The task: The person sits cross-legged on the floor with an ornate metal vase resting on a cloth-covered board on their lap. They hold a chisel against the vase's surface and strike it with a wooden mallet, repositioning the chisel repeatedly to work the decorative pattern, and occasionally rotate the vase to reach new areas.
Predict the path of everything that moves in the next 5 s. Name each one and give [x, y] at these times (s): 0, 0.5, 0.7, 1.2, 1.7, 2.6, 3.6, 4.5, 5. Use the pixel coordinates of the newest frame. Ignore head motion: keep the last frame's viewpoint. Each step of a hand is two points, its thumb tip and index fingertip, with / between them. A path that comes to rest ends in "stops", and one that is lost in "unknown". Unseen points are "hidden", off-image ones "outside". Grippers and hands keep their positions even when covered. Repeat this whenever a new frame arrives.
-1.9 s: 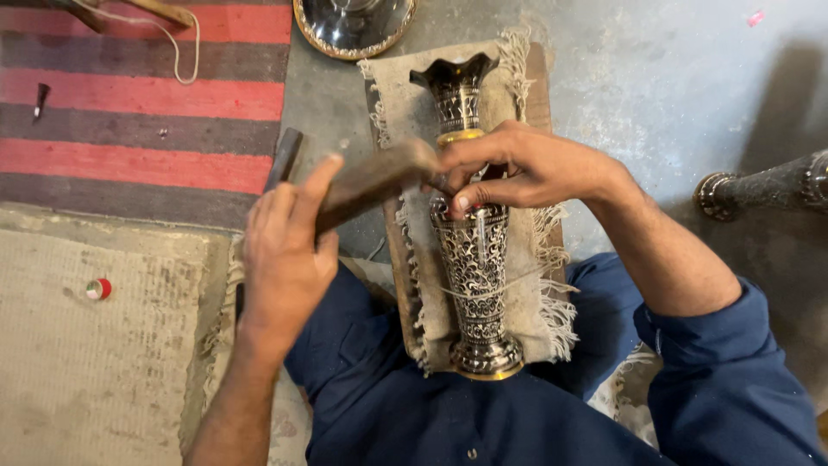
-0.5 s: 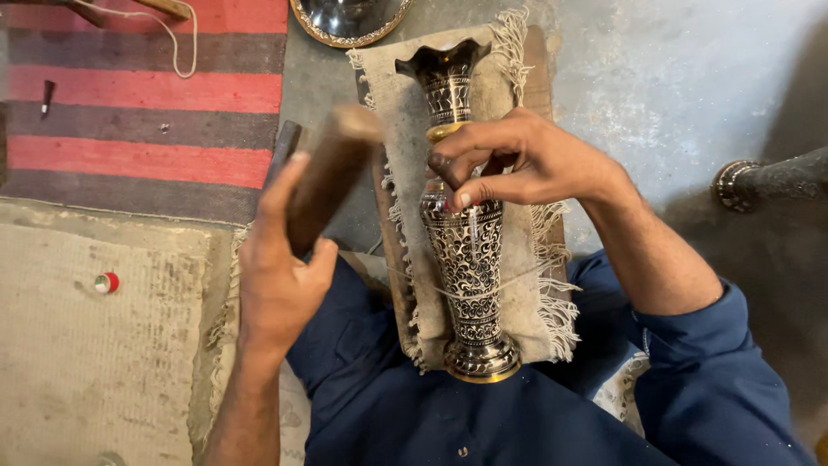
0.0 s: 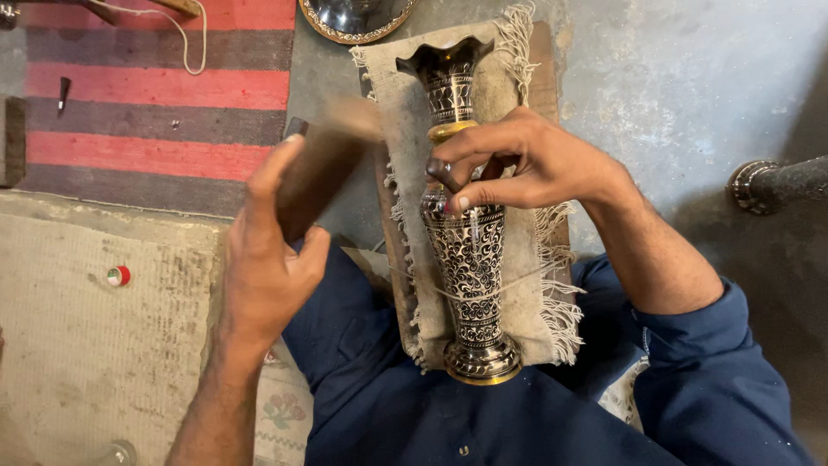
wooden mallet stick: [317, 175] [340, 187] [336, 184] [304, 166] [308, 167] [329, 182] [339, 163] [357, 178] [329, 166]
small metal chisel with red tip: [448, 181] [449, 183] [451, 184] [446, 183] [429, 178] [464, 174] [471, 186] [473, 191] [450, 178]
left hand: [318, 224]/[313, 143] [309, 221]/[313, 143] [308, 212]/[304, 135] [299, 205]/[294, 127] [313, 221]/[286, 143] [335, 237]/[312, 166] [328, 203]/[333, 125] [320, 204]/[327, 119] [328, 221]/[303, 140]
right hand: [461, 206]/[434, 160] [463, 208]/[440, 174] [464, 205]/[433, 169] [463, 202]/[428, 169] [449, 193]/[407, 162] [482, 200]/[456, 159] [486, 202]/[463, 169] [489, 201]/[467, 181] [475, 191]/[436, 155]

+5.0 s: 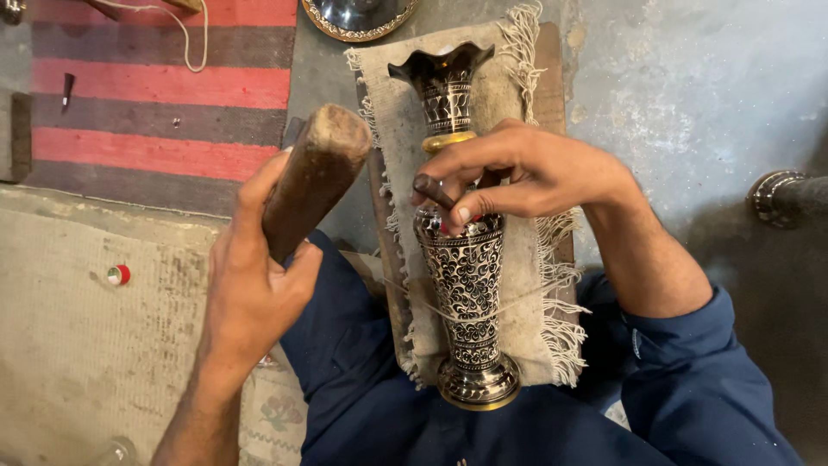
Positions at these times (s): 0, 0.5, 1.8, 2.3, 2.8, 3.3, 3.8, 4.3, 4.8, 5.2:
wooden mallet stick: [308, 185] [324, 192] [398, 178] [402, 187] [390, 166] [381, 180] [366, 176] [262, 168] [343, 241] [318, 320]
small metal chisel with red tip: [440, 199] [445, 206] [490, 199] [493, 207] [495, 198] [495, 200] [472, 195] [466, 202] [548, 176] [425, 209]
ornate black and gold metal vase: [459, 239] [459, 239] [459, 239] [459, 239] [459, 239] [459, 239] [459, 239] [459, 239] [459, 239] [447, 252]
left hand: [308, 243]/[278, 158] [302, 237]/[287, 174] [327, 227]/[365, 131] [323, 212]/[371, 126] [322, 205]/[366, 110] [311, 209]/[349, 123] [326, 238]/[322, 141] [319, 216]/[317, 129] [331, 289]/[331, 243] [335, 205]/[321, 153]
right hand: [467, 215]/[424, 175] [471, 225]/[435, 190] [498, 220]/[481, 181] [503, 223]/[483, 187] [505, 221]/[484, 184] [506, 220]/[483, 193] [492, 213]/[455, 180] [490, 217]/[458, 181] [539, 178]/[540, 160] [413, 244]/[436, 205]

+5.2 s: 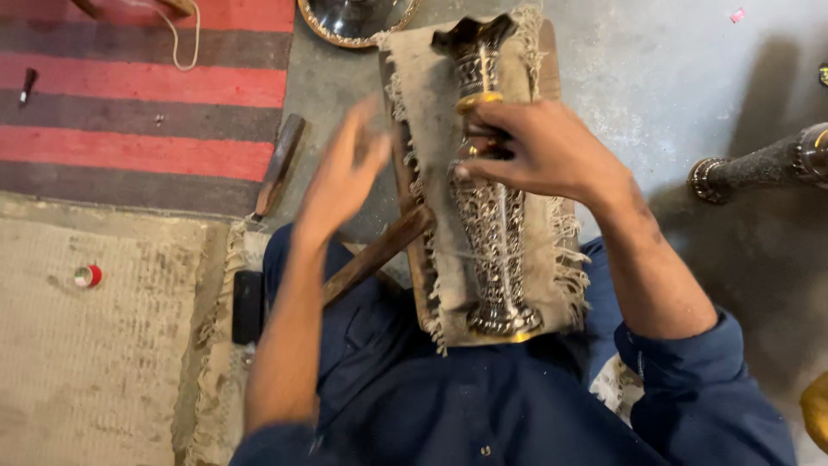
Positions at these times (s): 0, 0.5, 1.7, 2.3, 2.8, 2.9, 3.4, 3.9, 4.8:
wooden mallet stick: [369, 259] hidden [337, 220] [383, 147] [410, 128] [383, 108] [407, 124] [408, 114] [386, 101]
small metal chisel with red tip: [481, 140] [601, 192] [482, 126] [488, 128] [492, 132] [489, 130] [495, 130] [495, 130] [487, 119]
right hand: [469, 171]/[490, 136] [598, 201]/[598, 189] [489, 144]/[464, 114] [497, 153]/[476, 113] [498, 155]/[484, 126] [500, 155]/[483, 123] [504, 153]/[489, 127] [508, 154]/[487, 120] [501, 138]/[475, 98]

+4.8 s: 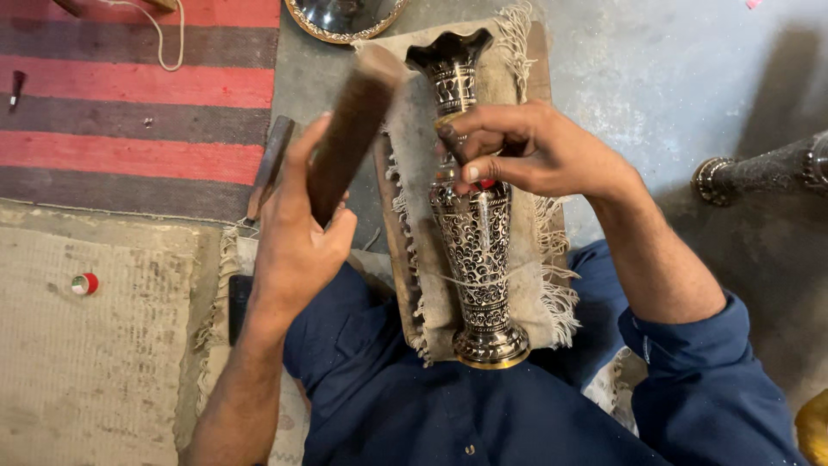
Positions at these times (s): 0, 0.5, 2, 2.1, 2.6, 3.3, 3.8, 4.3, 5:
wooden mallet stick: [345, 142] [372, 158] [429, 149] [401, 126] [421, 143] [406, 139] [396, 160] [387, 156] [448, 141]
small metal chisel with red tip: [459, 153] [467, 161] [494, 165] [490, 160] [493, 161] [483, 157] [480, 163] [505, 156] [502, 165]
left hand: [340, 208]/[319, 123] [327, 205]/[333, 126] [350, 187]/[389, 106] [352, 190]/[385, 105] [351, 180]/[368, 95] [347, 195]/[366, 106] [341, 196]/[347, 122] [355, 213]/[349, 138] [370, 189]/[394, 93]
right hand: [475, 172]/[445, 131] [474, 180]/[451, 147] [500, 181]/[486, 150] [502, 180]/[486, 148] [502, 178]/[482, 145] [496, 176]/[471, 147] [493, 184]/[466, 154] [514, 175]/[494, 144] [509, 181]/[499, 147]

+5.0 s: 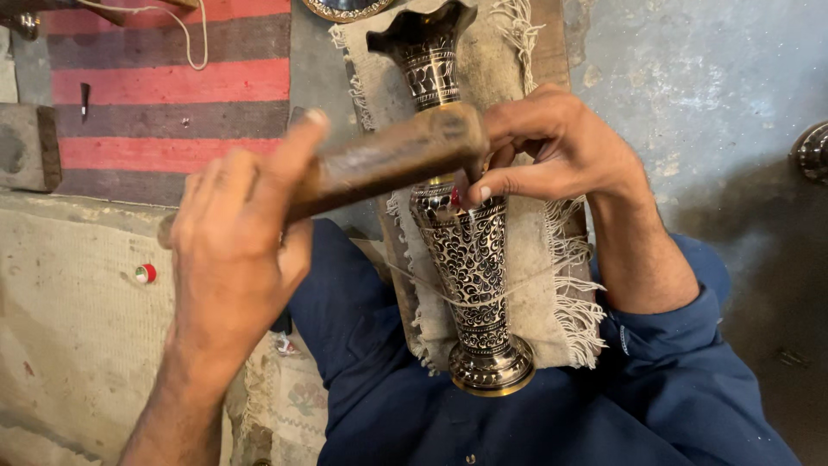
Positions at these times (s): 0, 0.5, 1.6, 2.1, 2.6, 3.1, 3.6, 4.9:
wooden mallet stick: [343, 175] [326, 139] [308, 155] [307, 159] [319, 170] [321, 221] [330, 301] [309, 291]
small metal chisel with red tip: [471, 175] [471, 170] [471, 175] [445, 174] [453, 178] [601, 105] [606, 272] [362, 196]
left hand: [300, 217]/[284, 116] [289, 193]/[302, 105] [276, 190]/[279, 88] [303, 211]/[274, 113] [280, 196]/[276, 119] [325, 265]/[318, 215] [349, 119]/[311, 61] [336, 319]/[332, 288]
right hand: [481, 194]/[466, 153] [483, 194]/[464, 153] [485, 196]/[461, 174] [470, 188]/[432, 156] [467, 199]/[449, 171] [597, 133]/[603, 94] [591, 286]/[607, 240] [368, 222]/[339, 167]

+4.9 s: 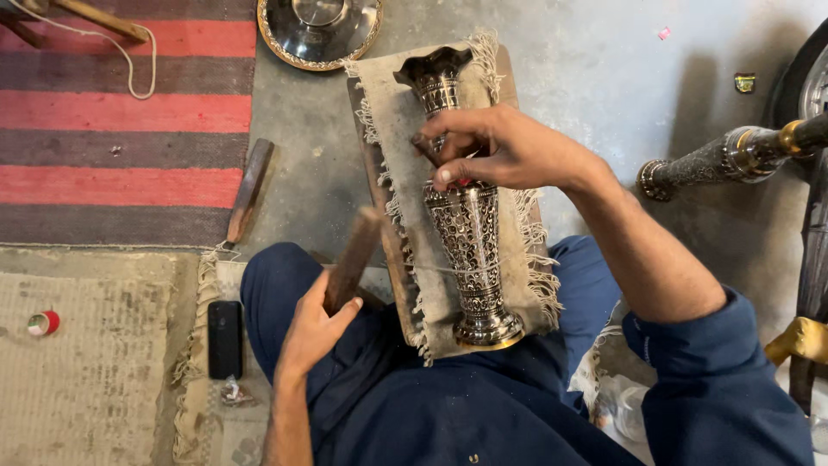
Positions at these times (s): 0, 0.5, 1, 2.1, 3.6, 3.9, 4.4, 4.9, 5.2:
wooden mallet stick: [349, 265] [341, 188] [340, 169] [343, 164] [285, 178] [318, 188] [319, 147] [387, 156] [350, 135]
small metal chisel with red tip: [437, 159] [434, 157] [434, 156] [433, 158] [421, 166] [447, 149] stops
left hand: [358, 302]/[349, 276] [337, 235]/[317, 189] [327, 222]/[318, 149] [323, 207]/[305, 138] [323, 221]/[303, 159] [336, 237]/[311, 183] [343, 215]/[311, 145] [343, 207]/[340, 132] [335, 194]/[338, 122]
right hand: [442, 178]/[418, 139] [440, 176]/[419, 137] [441, 174]/[418, 135] [445, 172]/[412, 133] [432, 185]/[400, 156] [455, 165]/[426, 130] [459, 173]/[438, 131] [460, 174]/[437, 140] [460, 174]/[436, 139]

